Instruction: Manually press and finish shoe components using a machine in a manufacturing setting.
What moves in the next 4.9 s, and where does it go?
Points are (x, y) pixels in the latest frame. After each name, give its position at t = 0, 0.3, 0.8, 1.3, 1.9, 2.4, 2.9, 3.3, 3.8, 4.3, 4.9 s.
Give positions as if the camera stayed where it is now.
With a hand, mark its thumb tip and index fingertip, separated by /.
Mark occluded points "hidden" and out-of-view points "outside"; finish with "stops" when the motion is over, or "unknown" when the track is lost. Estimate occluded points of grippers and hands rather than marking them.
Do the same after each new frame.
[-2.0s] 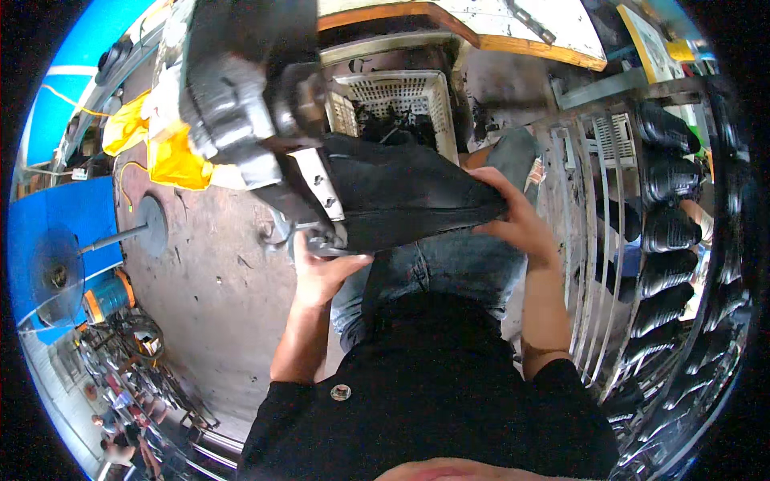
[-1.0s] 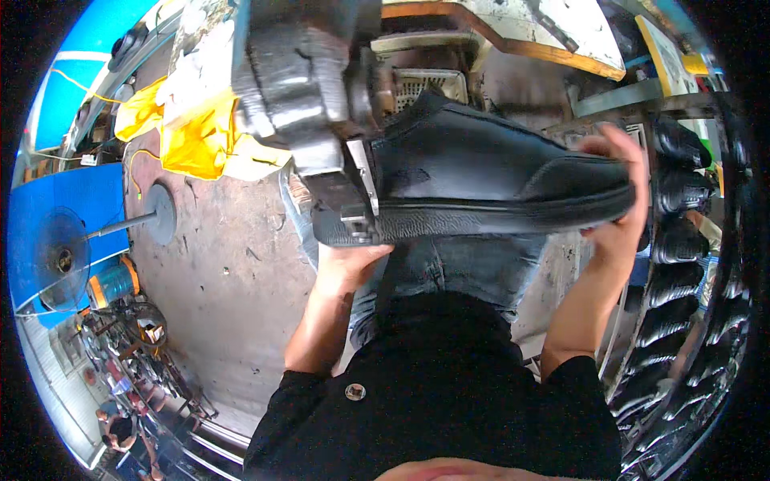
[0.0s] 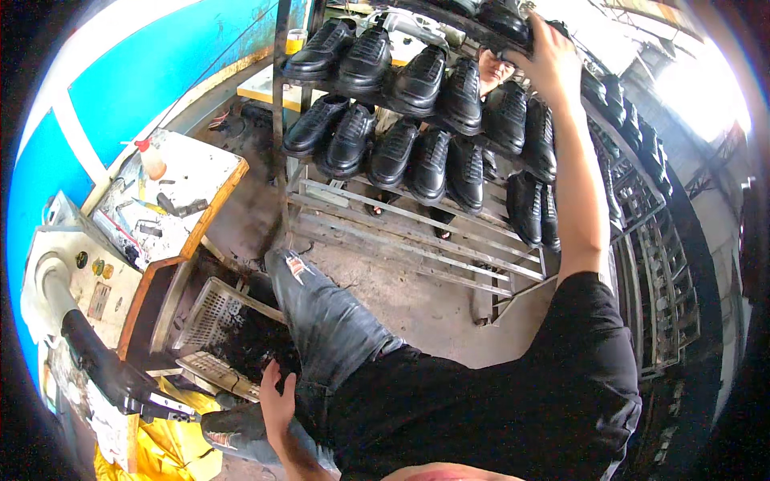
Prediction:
black leather shoe: (559, 36) (558, 38) (260, 342) (245, 345) (218, 384) (213, 405) (215, 404) (223, 401) (238, 372) (237, 345) (213, 345)
left hand: (290, 377)/(273, 362) (297, 385)/(281, 369) (259, 402)/(207, 377) (251, 400)/(185, 395) (233, 461)/(209, 449) (219, 465)/outside (241, 430)/(193, 411) (249, 428)/(203, 422) (252, 418)/(207, 415) (247, 402)/(207, 394) (239, 433)/(217, 420)
right hand: (518, 48)/(534, 18) (579, 75)/(597, 63) (341, 300)/(305, 264) (294, 255)/(281, 244) (251, 349)/(214, 301) (239, 401)/(194, 375) (230, 412)/(189, 388) (249, 415)/(187, 385) (288, 354)/(234, 312) (292, 307)/(242, 256) (259, 332)/(204, 247)

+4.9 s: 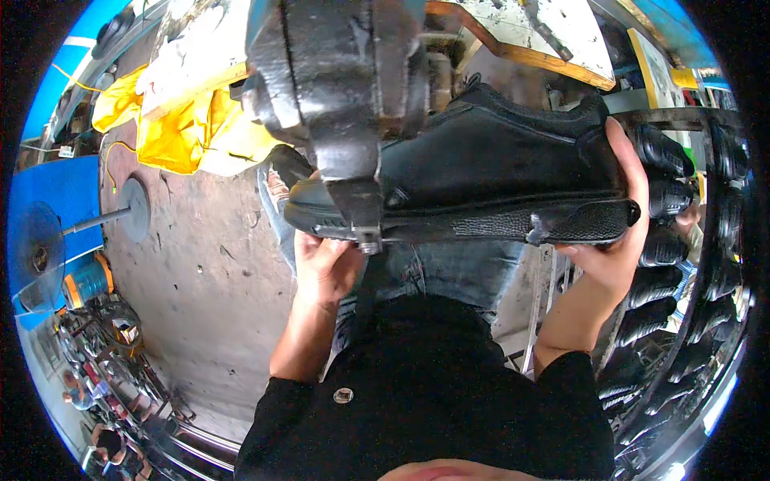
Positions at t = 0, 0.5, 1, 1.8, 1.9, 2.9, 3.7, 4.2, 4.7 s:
black leather shoe: (475, 171) (346, 200) (395, 210) (404, 195) (409, 195) (468, 175) (410, 155) (394, 151) (401, 168)
left hand: (340, 241)/(328, 194) (237, 253)/(215, 201) (357, 249)/(322, 161) (382, 258)/(324, 190) (383, 257)/(325, 192) (379, 232)/(354, 174) (387, 235)/(370, 213) (375, 220)/(370, 197) (371, 230)/(353, 194)
right hand: (545, 250)/(605, 126) (432, 259)/(469, 138) (408, 261)/(399, 155) (477, 229)/(484, 172) (486, 227)/(495, 172) (531, 211)/(543, 143) (431, 206)/(438, 190) (398, 255)/(404, 245) (451, 215)/(458, 203)

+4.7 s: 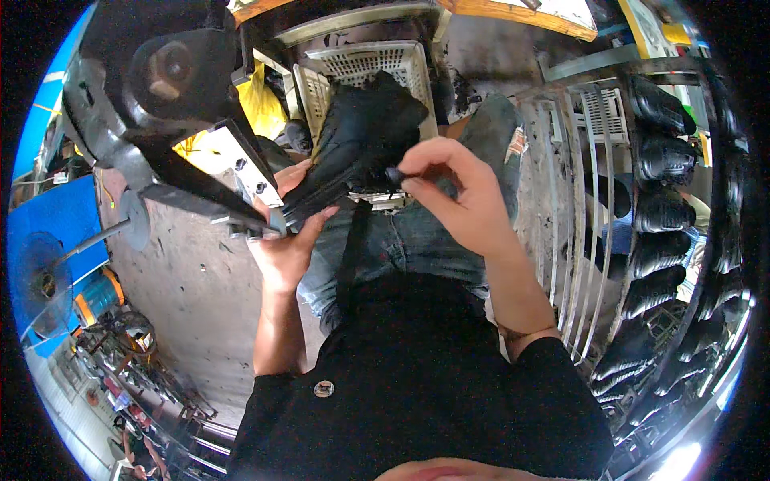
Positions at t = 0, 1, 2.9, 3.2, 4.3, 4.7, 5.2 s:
black leather shoe: (355, 142) (412, 159) (387, 176) hidden hidden hidden hidden
left hand: (333, 210)/(304, 175) (328, 241)/(286, 158) (396, 203)/(380, 157) (409, 199)/(423, 175) (427, 233)/(440, 218) (422, 236)/(434, 220) (434, 238)/(445, 216)
right hand: (411, 185)/(415, 171) (495, 154)/(509, 99) (404, 212)/(395, 135) unknown

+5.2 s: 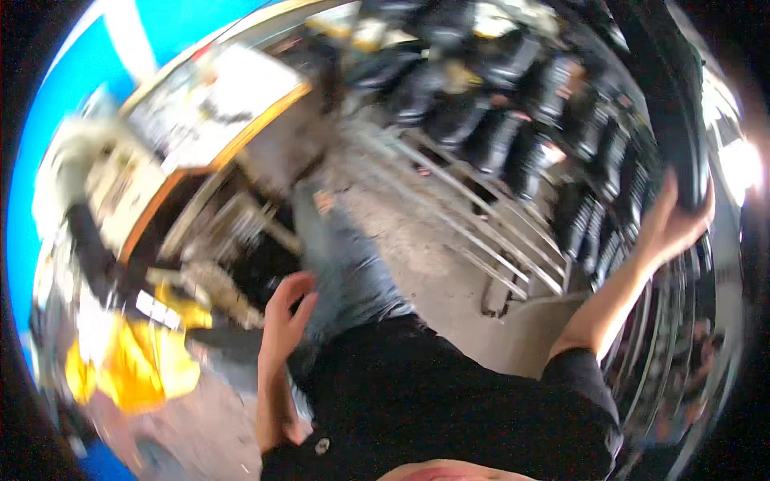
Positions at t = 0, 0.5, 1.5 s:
black leather shoe: (668, 96) (261, 273) (203, 308)
left hand: (313, 297)/(308, 279) (246, 331)/(200, 305) (197, 377)/(160, 358)
right hand: (672, 168)/(702, 172) (327, 223)/(321, 199) (250, 270)/(220, 222)

